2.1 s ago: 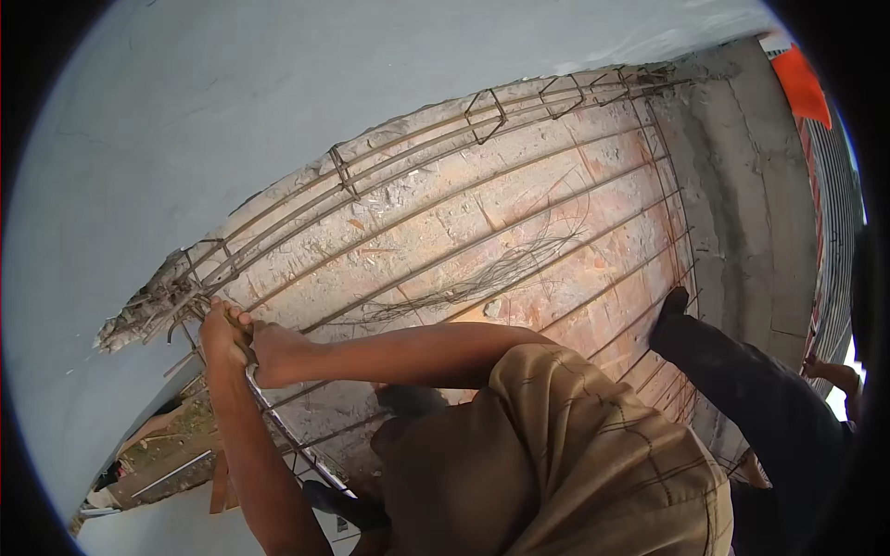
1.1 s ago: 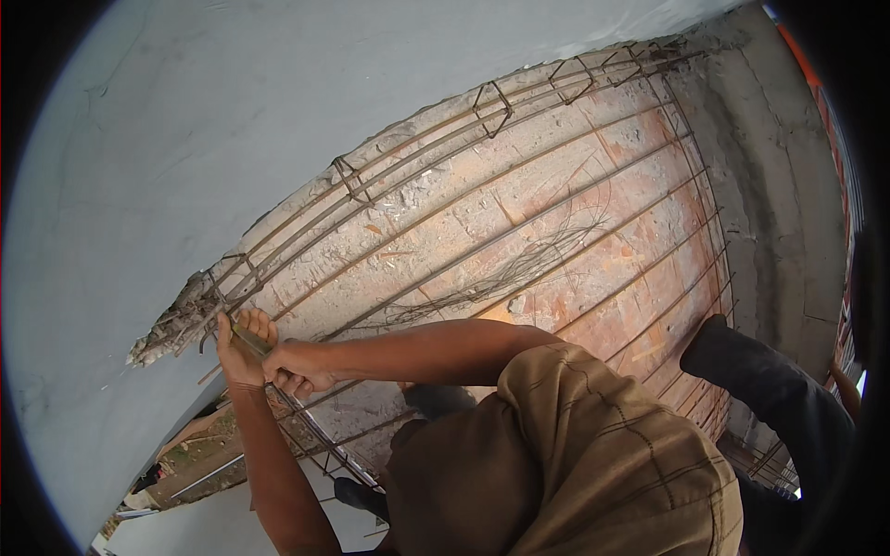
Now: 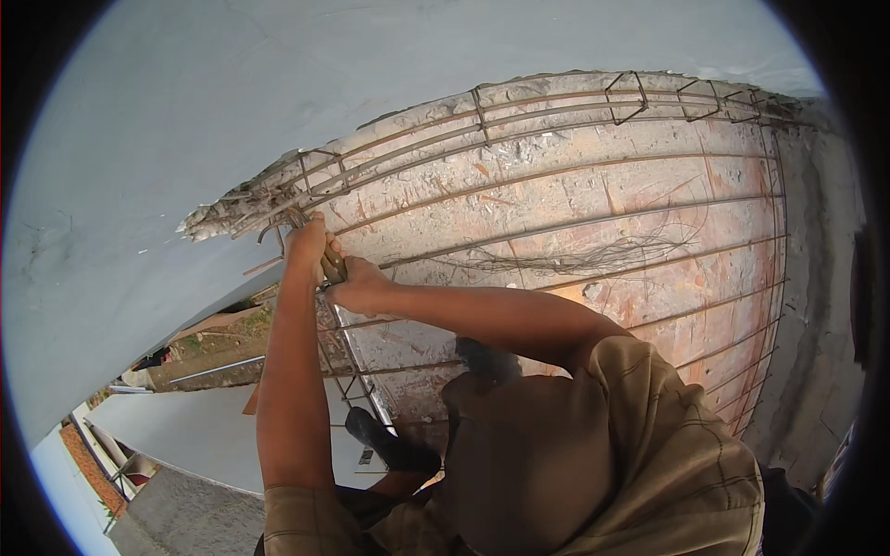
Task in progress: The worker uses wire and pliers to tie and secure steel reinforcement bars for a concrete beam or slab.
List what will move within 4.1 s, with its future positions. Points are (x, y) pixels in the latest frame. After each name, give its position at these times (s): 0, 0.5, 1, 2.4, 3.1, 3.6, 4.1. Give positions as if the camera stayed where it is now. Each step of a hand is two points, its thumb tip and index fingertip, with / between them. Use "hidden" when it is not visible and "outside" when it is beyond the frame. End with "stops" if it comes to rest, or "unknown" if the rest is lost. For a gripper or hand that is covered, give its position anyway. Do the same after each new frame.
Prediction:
metal pincer pliers with yellow-green handles: (330, 259) (327, 267) (328, 249) (417, 319) (423, 337) stops
left hand: (324, 208)/(328, 226) (311, 209)/(318, 221) (313, 205)/(319, 209) (305, 261)/(316, 267) (274, 228)/(275, 232) (261, 228)/(260, 228) (406, 246)/(402, 242)
right hand: (328, 291)/(342, 278) (334, 298)/(340, 294) (333, 282)/(343, 264) (441, 345)/(449, 327) (539, 270)/(533, 252) (526, 256)/(519, 241) (532, 252)/(521, 238)

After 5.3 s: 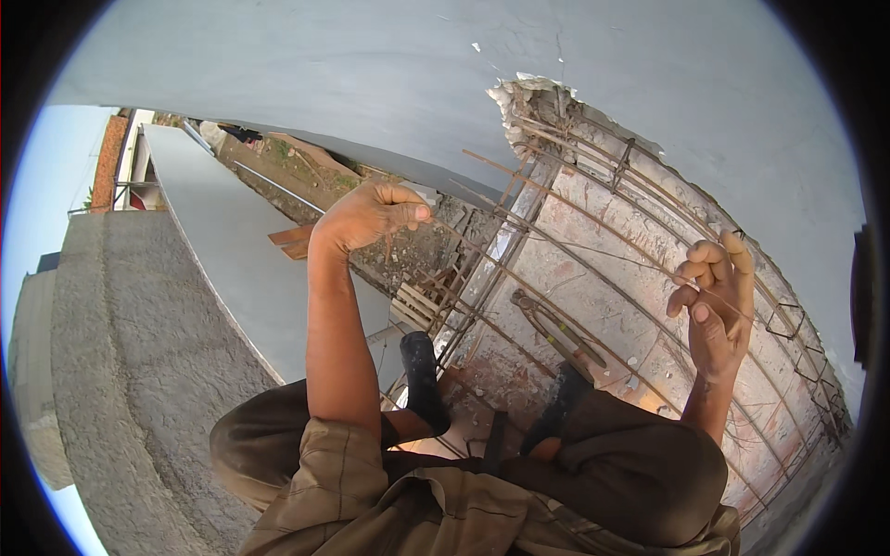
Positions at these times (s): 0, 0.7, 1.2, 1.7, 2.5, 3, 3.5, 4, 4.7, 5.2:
single strand of thin tie wire: (584, 249) (679, 283) (497, 97) (525, 71) (540, 155) (571, 169) (621, 130) (626, 146) (671, 141) (604, 171)
left hand: (431, 213)/(423, 218) outside (423, 118)/(460, 92) (379, 162)/(392, 133) (520, 126)/(532, 114) (548, 136)/(577, 128) (619, 156)/(643, 151) (614, 193)/(653, 208) (653, 231)/(686, 231) (592, 150)/(607, 142)
right hand: (708, 300)/(721, 232) (771, 251)/(762, 209) unknown

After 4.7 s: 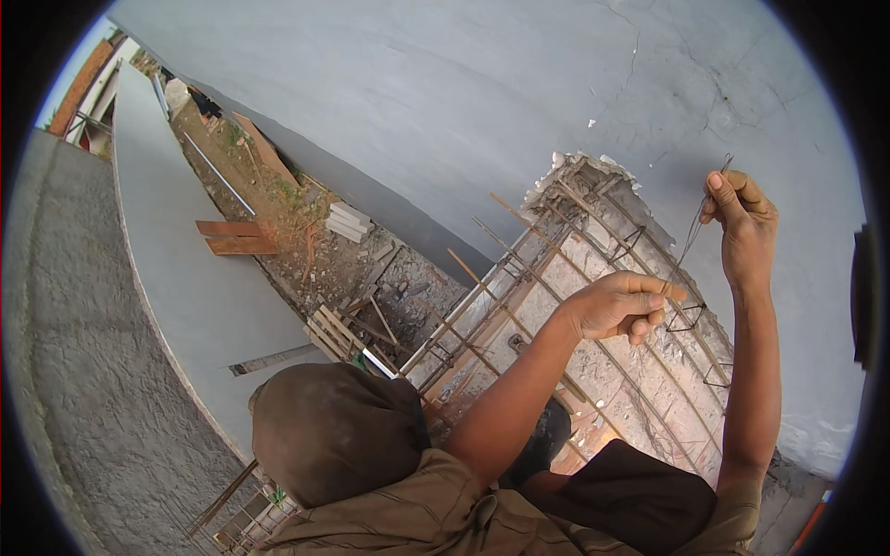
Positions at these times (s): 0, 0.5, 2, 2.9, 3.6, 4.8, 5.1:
single strand of thin tie wire: (694, 234) (631, 242) (571, 266) (602, 277) (581, 268) (576, 248) (574, 249)
left hand: (664, 294)/(678, 297) (631, 224)/(631, 219) (506, 224)/(517, 220) (602, 266)/(602, 273) (567, 234)/(561, 238) (566, 222)/(568, 227) (563, 211)/(567, 218)
right hand: (713, 174)/(709, 185) (629, 240)/(632, 251) (612, 294)/(602, 277) (609, 277)/(607, 284) (601, 298)/(599, 300) (585, 264)/(579, 260) (583, 265)/(580, 262)

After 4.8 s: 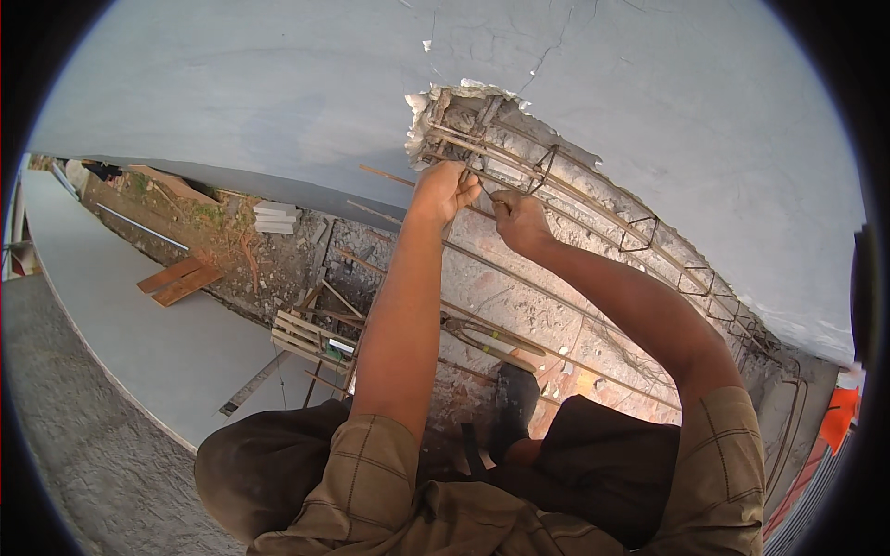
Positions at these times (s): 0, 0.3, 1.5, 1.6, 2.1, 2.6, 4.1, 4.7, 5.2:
single strand of thin tie wire: (483, 188) (481, 188) (474, 183) (479, 182) (477, 176) (480, 190) (453, 176) (451, 180) (451, 164)
left hand: (461, 162)/(466, 167) (455, 150)/(462, 157) (469, 154)/(471, 162) (476, 153)/(474, 160) (470, 164)/(471, 168) (476, 192)/(490, 194) (429, 161)/(434, 176) (433, 150)/(435, 156) (436, 155)/(431, 156)
right hand: (498, 204)/(490, 199) (496, 204)/(493, 200) (487, 186)/(484, 190) (487, 182)/(482, 189) (481, 170)/(484, 181) (478, 172)/(485, 175) (473, 171)/(472, 187) (489, 169)/(470, 174) (502, 346)/(503, 307)

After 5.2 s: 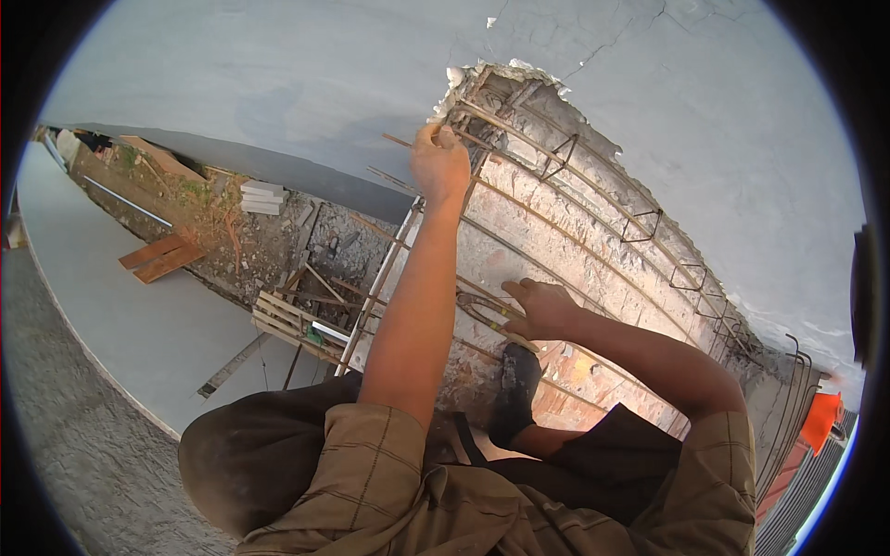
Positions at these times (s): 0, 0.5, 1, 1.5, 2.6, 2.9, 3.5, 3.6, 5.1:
metal pincer pliers with yellow-green handles: (494, 311) (503, 298) (499, 230) (527, 214) (542, 217) (541, 221) (543, 221) (537, 211) (513, 207)
single strand of thin tie wire: (466, 143) (479, 152) (481, 154) (485, 153) (481, 156) (493, 148) stops
left hand: (454, 133)/(446, 134) (476, 145)/(476, 151) (478, 149)/(477, 154) (479, 152)/(475, 153) (473, 148)/(474, 151) (495, 139)/(482, 154) (496, 157)/(480, 156) (494, 158)/(481, 154) (481, 161)/(483, 153)
right hand: (505, 325)/(506, 287) (529, 321)/(508, 289) (495, 259)/(498, 218) (525, 228)/(519, 193) (551, 231)/(536, 192) (548, 237)/(536, 199) (543, 234)/(537, 198) (541, 228)/(533, 190) (510, 204)/(503, 196)

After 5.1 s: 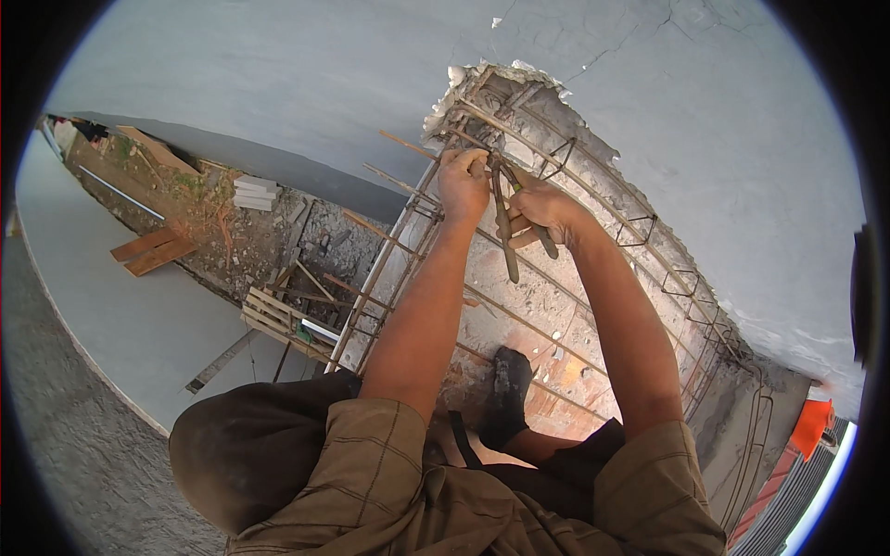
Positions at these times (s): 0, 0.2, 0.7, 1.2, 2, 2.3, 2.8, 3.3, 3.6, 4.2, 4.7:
metal pincer pliers with yellow-green handles: (512, 208) (504, 213) (537, 212) (521, 219) (517, 217) (529, 210) (531, 217) (530, 216) (531, 210) (539, 205) (543, 206)
left hand: (481, 162)/(483, 154) (475, 160)/(477, 164) (529, 171)/(533, 191) (518, 176)/(530, 191) (519, 177)/(530, 194) (522, 178)/(529, 196) (523, 175)/(535, 192) (526, 176)/(534, 197) (527, 167)/(537, 196) (526, 169)/(538, 186) (528, 170)/(543, 187)
right hand: (509, 206)/(502, 198) (488, 202)/(490, 209) (549, 233)/(556, 221) (513, 236)/(508, 255) (516, 238)/(513, 255) (523, 253)/(538, 240) (528, 254)/(543, 239) (517, 263)/(532, 256) (534, 254)/(539, 241) (539, 251)/(558, 230) (555, 245)/(565, 222)

